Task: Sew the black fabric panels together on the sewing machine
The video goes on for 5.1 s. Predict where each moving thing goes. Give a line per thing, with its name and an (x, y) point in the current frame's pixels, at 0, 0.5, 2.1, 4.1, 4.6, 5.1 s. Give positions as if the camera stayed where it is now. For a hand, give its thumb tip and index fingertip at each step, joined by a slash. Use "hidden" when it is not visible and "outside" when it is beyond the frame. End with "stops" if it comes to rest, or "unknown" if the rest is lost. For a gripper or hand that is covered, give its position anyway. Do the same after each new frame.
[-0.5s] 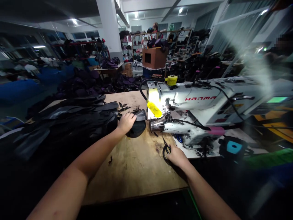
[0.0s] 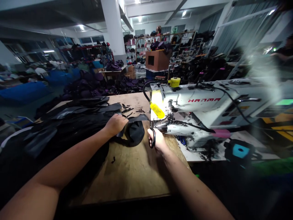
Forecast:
black sewn fabric shell: (133, 130) (128, 149) (141, 167) stops
black-handled scissors: (152, 134) (168, 151) stops
left hand: (126, 123)/(125, 125) (120, 122)/(122, 122) (84, 127)/(81, 129) outside/(94, 219) (89, 194)/(90, 192) (110, 129)/(109, 131)
right hand: (148, 131)/(148, 131) (144, 153)/(148, 141) (165, 162)/(165, 164) (182, 162)/(181, 161) (179, 166)/(178, 161) (181, 165)/(180, 161)

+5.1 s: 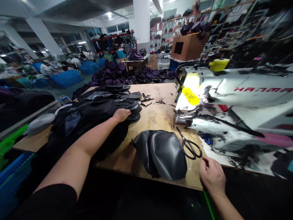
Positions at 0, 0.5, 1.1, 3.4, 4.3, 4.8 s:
black sewn fabric shell: (160, 153) (160, 153) (160, 153) (155, 139) (127, 150) (126, 151)
left hand: (131, 113)/(130, 115) (125, 183)/(123, 181) (118, 115)/(115, 112) (153, 113)/(150, 115) (154, 124)/(152, 123) (154, 122)/(152, 123)
right hand: (202, 160)/(201, 157) (200, 160)/(199, 157) (194, 161)/(193, 156) unknown

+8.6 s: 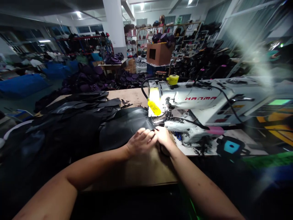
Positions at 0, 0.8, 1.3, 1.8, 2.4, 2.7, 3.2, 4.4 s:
black sewn fabric shell: (134, 112) (132, 114) (131, 124) (133, 125) (133, 121) (136, 120) (134, 117) (127, 120)
black rounded fabric panel: (125, 130) (123, 130) (136, 149) (142, 154) (143, 147) (146, 151) (146, 144) (144, 143)
left hand: (150, 142)/(154, 139) (150, 129)/(150, 128) (152, 131)/(153, 127) (155, 133)/(156, 131) (149, 131)/(148, 132) (151, 137)/(150, 138) (153, 129)/(152, 129) (151, 128)/(151, 128)
right hand: (154, 130)/(155, 134) (151, 127)/(151, 132) (152, 129)/(151, 130) (152, 133)/(148, 131) (154, 135)/(151, 137) (158, 143)/(156, 145) (154, 131)/(150, 132) (153, 130)/(150, 133)

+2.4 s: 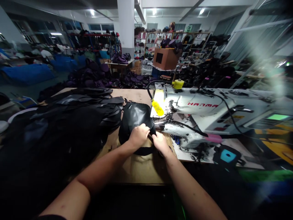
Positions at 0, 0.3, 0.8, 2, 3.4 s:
black sewn fabric shell: (135, 119) (137, 118) (137, 116) (129, 117) (130, 121)
black rounded fabric panel: (142, 145) (144, 149) (145, 143) (143, 142) (144, 138)
left hand: (149, 130)/(148, 131) (151, 136)/(150, 137) (153, 129)/(152, 129) (151, 128)/(151, 128) (148, 131)/(147, 128)
right hand: (154, 135)/(151, 136) (157, 143)/(155, 145) (154, 131)/(150, 131) (153, 130)/(150, 132) (155, 129)/(152, 130)

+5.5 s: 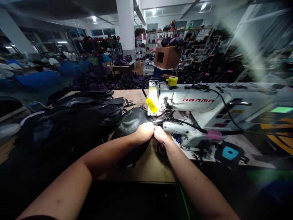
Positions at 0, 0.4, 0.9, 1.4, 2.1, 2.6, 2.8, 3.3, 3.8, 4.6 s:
black sewn fabric shell: (131, 128) (130, 127) (132, 128) (136, 128) (135, 121) stops
left hand: (151, 128)/(151, 127) (150, 132)/(149, 131) (151, 136)/(152, 128) (150, 136)/(152, 125) (150, 132)/(150, 131) (147, 132)/(148, 131) (148, 133)/(147, 133) (146, 132)/(144, 134) (144, 135)/(142, 138) (148, 135)/(148, 135)
right hand: (151, 129)/(147, 129) (149, 129)/(147, 131) (149, 128)/(148, 133) (151, 127)/(150, 130) (149, 130)/(150, 135) (148, 132)/(149, 136) (148, 133)/(149, 138) (146, 133)/(146, 137) (147, 133)/(150, 139) (149, 133)/(148, 139)

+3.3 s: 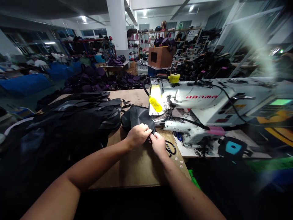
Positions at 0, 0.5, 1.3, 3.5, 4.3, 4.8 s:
black sewn fabric shell: (137, 120) (138, 119) (137, 120) (128, 123) (132, 128) (131, 127)
black rounded fabric panel: (142, 120) (143, 120) (143, 119) (134, 119) (138, 124) (136, 122)
left hand: (149, 132)/(147, 135) (147, 136)/(145, 139) (152, 135)/(151, 135) (154, 130)/(154, 130) (142, 113)/(141, 112) (133, 107)/(131, 110)
right hand: (149, 133)/(150, 138) (150, 134)/(153, 140) (152, 134)/(151, 139) (153, 123)/(154, 127) (153, 124)/(155, 129) unknown

